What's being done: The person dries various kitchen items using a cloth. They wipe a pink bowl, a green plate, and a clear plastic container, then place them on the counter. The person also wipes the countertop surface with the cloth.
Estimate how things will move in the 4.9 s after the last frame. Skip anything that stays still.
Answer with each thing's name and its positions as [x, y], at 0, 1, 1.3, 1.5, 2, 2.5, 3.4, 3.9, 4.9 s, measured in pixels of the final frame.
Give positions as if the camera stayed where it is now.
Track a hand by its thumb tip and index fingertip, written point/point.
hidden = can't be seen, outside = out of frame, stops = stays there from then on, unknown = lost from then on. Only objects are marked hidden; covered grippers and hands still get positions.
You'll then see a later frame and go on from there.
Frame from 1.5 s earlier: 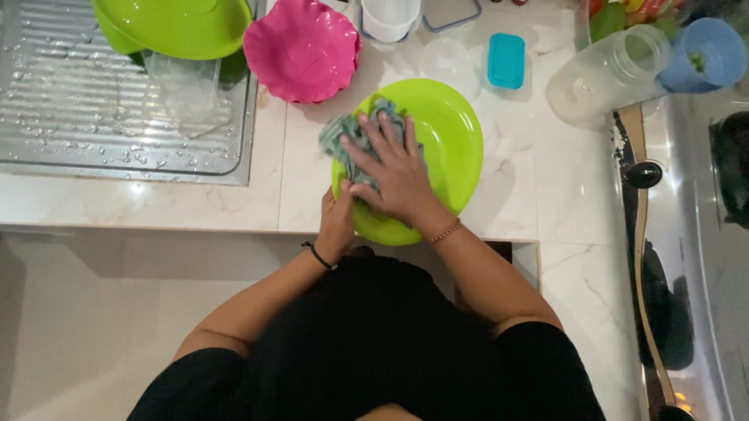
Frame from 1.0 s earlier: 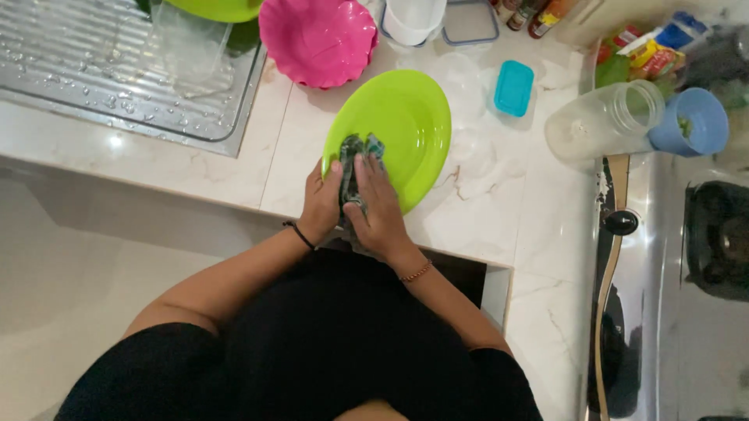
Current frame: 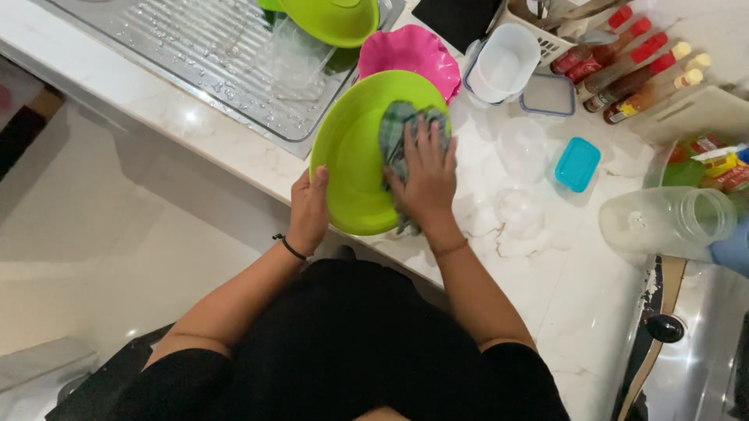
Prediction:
lime green plastic bowl: [377, 152] [415, 154] [395, 179] [364, 166] [331, 116] [268, 97] [337, 106] [311, 147] [388, 180]
green checked cloth: [410, 146] [412, 221] [458, 245] [428, 218] [263, 171] [321, 60] [340, 160] [358, 130] [340, 221]
left hand: [324, 170]/[342, 162] [358, 144]/[373, 144] [294, 153]/[309, 119] [279, 157]/[312, 157] [252, 162]/[280, 188] [189, 95]/[241, 101] [261, 71]/[302, 88] [283, 120]/[281, 153] [319, 204]/[311, 191]
right hand: [383, 167]/[410, 125] [414, 225]/[412, 212] [455, 219]/[459, 196] [431, 182]/[434, 154] [261, 214]/[256, 153] [314, 61]/[335, 20] [334, 153]/[377, 144] [356, 129]/[381, 95] [319, 233]/[335, 194]

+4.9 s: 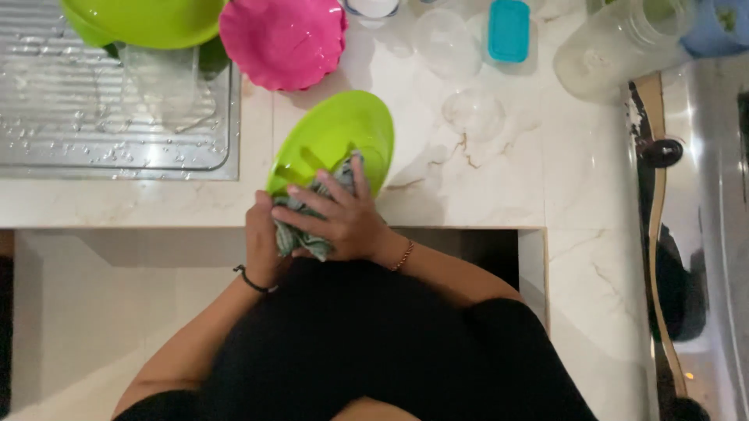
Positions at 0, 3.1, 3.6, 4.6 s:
lime green plastic bowl: [335, 150] hidden [364, 199] [364, 199]
green checked cloth: [310, 216] [282, 179] [237, 241] [96, 199]
clear ribbed plastic tray: [8, 121] [8, 121] [8, 121] [162, 164]
left hand: [281, 210]/[269, 199] [31, 164]/outside [97, 173]/[69, 101] [81, 162]/[144, 139]
right hand: [297, 238]/[289, 195] [324, 153]/[301, 148] [260, 225]/[247, 216] [110, 244]/[99, 200]

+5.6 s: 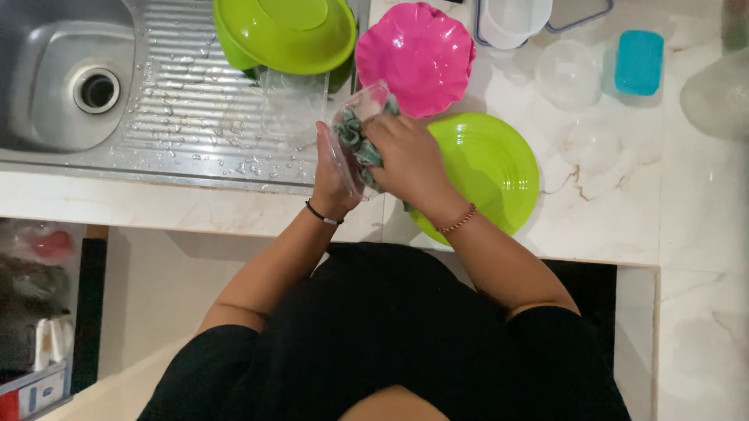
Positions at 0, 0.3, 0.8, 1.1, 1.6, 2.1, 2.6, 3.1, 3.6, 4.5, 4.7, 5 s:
green checked cloth: [357, 138] [382, 170] [511, 152] [433, 132] [454, 138] [495, 113] [436, 120] [455, 157] [421, 142] [408, 128] [375, 155] [442, 173]
clear ribbed plastic tray: [357, 134] [386, 124] [436, 121] [423, 133] [436, 142] [453, 128] [439, 78] [429, 93] [412, 147] [379, 98] [383, 99] [385, 124]
left hand: [316, 123]/[366, 108] [339, 116]/[390, 110] [387, 104]/[395, 111] [430, 113]/[429, 117] [429, 125]/[430, 135] [430, 131]/[434, 140] [381, 88]/[403, 88] [370, 94]/[383, 105] [399, 122]/[405, 133] [326, 92]/[343, 100] [328, 103]/[344, 113] [316, 101]/[332, 119]
right hand: [372, 166]/[366, 135] [364, 200]/[387, 152] [539, 128]/[545, 124] [414, 171]/[437, 151] [449, 160]/[462, 138] [495, 108]/[510, 91] [433, 161]/[433, 159] [443, 172]/[460, 142] [432, 154]/[441, 133] [400, 144]/[428, 106] [373, 191]/[359, 149] [467, 143]/[468, 131]

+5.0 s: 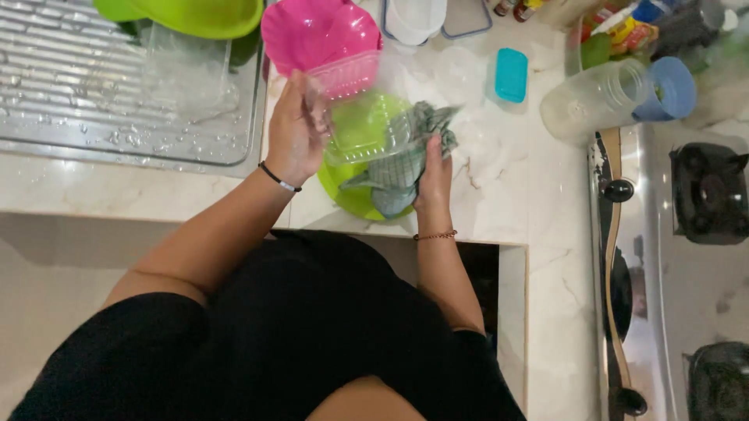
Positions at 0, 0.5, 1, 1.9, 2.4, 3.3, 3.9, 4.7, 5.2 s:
green checked cloth: [404, 161] [322, 166] [155, 194] [245, 230] [190, 216] [143, 204] [314, 203] [476, 202] [483, 193]
clear ribbed plastic tray: [357, 108] [311, 121] [188, 171] [258, 231] [244, 203] [218, 195] [341, 190] [490, 143] [490, 143]
left hand: [292, 75]/[306, 96] [267, 134]/[270, 80] [83, 191]/[142, 150] [195, 203]/[255, 210] [153, 188]/[206, 191] [123, 189]/[169, 175] [285, 182]/[321, 164] [363, 121]/[382, 114] [140, 135]/[146, 123]
right hand: [429, 134]/[427, 123] [309, 184]/[322, 164] [169, 219]/[165, 191] [260, 204]/[276, 197] [190, 250]/[185, 229] [149, 228]/[140, 202] [305, 217]/[310, 194] [500, 184]/[497, 169] [504, 166]/[507, 142]

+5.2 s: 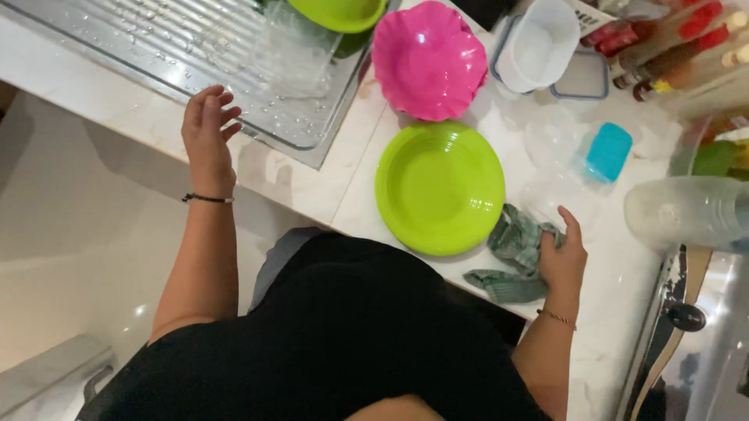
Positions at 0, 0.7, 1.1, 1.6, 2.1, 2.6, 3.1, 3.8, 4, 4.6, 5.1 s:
green checked cloth: [515, 251] [496, 297] [439, 284] [336, 257] [320, 247] [273, 140] [299, 141] [275, 161] [266, 165] [312, 197] [331, 232]
small clear plastic container: hidden hidden hidden [221, 47] [142, 20] [294, 124] [300, 125] [251, 121] [268, 131] [317, 137] [309, 205]
left hand: [208, 97]/[218, 87] [276, 91]/[290, 53] [249, 82]/[237, 28] [225, 75]/[228, 25] [134, 59]/outside [261, 88]/[322, 103] [280, 100]/[333, 99] [200, 111]/[252, 76] [229, 113]/[284, 93] [297, 90]/[345, 106] [297, 180]/[350, 196]
right hand: [547, 232]/[560, 209] [529, 292]/[548, 259] [475, 283]/[489, 250] [370, 262]/[377, 222] [342, 250]/[345, 210] [260, 158]/[275, 126] [298, 153]/[308, 123] [278, 174]/[280, 147] [269, 172]/[268, 140] [321, 201]/[325, 181] [342, 220]/[362, 202]

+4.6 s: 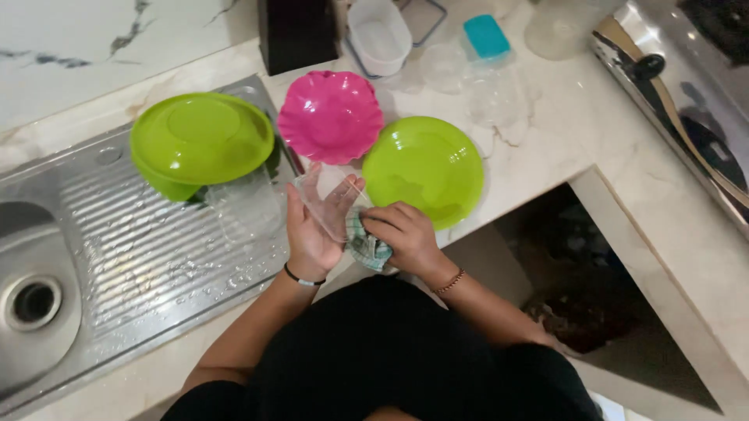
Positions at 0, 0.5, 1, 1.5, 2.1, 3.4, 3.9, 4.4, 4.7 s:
green checked cloth: [370, 240] [407, 247] [349, 250] [374, 239] [528, 159] [564, 160] [591, 153] [574, 205] [516, 247]
small clear plastic container: [328, 201] [374, 246] [349, 226] [353, 220] [508, 161] hidden hidden hidden hidden
deep clear rectangular container: [246, 207] [246, 207] [246, 207] [246, 207] [246, 207] [246, 207] [246, 207] [246, 207] [254, 193]
left hand: [286, 186]/[321, 163] [354, 238]/[390, 213] [321, 209]/[352, 186] [319, 223]/[348, 179] [491, 151]/[509, 135] [563, 83]/[547, 29] [529, 90]/[501, 38] [241, 241]/[209, 256] [245, 234]/[233, 225]
right hand: [376, 237]/[368, 219] [404, 232]/[404, 206] [354, 269]/[341, 248] [377, 256]/[368, 235] [523, 185]/[525, 162] [593, 144]/[585, 132] [633, 129]/[624, 123] [642, 185]/[628, 178] [570, 235]/[559, 223]

